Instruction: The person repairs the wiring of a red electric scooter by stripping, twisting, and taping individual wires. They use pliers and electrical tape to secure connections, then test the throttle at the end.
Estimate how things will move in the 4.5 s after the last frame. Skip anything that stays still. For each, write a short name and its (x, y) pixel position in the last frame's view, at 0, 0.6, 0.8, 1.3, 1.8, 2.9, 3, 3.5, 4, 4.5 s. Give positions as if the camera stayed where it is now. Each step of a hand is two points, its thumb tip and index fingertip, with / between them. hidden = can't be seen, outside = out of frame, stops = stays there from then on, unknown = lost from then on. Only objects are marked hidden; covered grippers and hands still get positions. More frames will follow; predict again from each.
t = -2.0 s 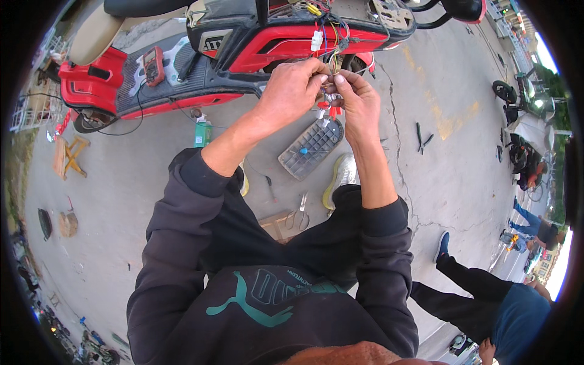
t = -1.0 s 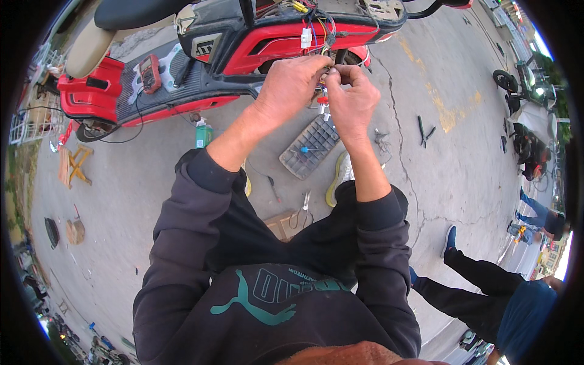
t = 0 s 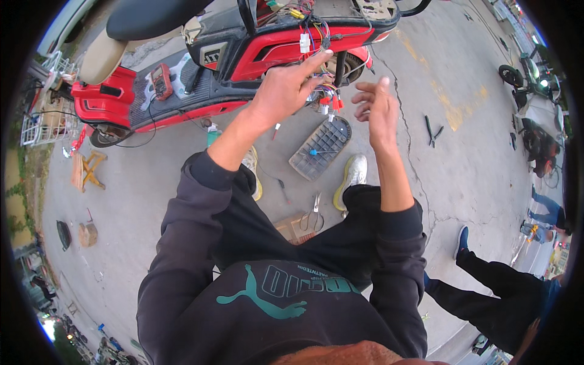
bundle of colored wires with connectors: (327, 82) (314, 84) stops
left hand: (318, 77)/(327, 57) (343, 134)/(347, 121) (300, 117)/(307, 83) unknown
right hand: (379, 77)/(354, 89) (291, 185)/(290, 191) (294, 203)/(294, 207) (345, 173)/(346, 181) (302, 172)/(314, 191) unknown

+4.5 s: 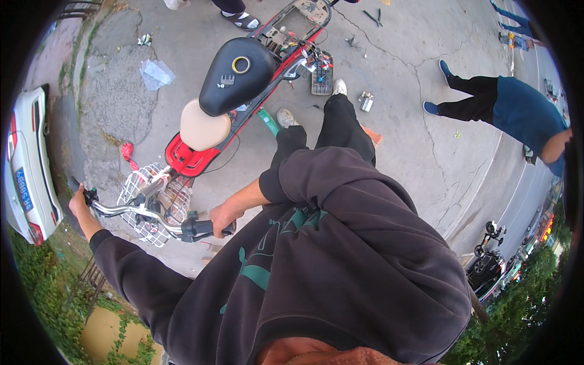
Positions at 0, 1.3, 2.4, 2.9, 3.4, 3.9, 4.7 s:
black throttle grip: (78, 192) (77, 182) (78, 174) hidden hidden hidden hidden
left hand: (82, 182)/(81, 193) (84, 176)/(87, 181) (85, 185)/(82, 182) (80, 173)/(88, 173) (81, 173)/(88, 171) (81, 172)/(88, 172) (84, 179)/(83, 184)
right hand: (221, 240)/(219, 235) (217, 242)/(214, 231) (225, 232)/(225, 227) (232, 229)/(223, 225) (227, 234)/(226, 231) stops

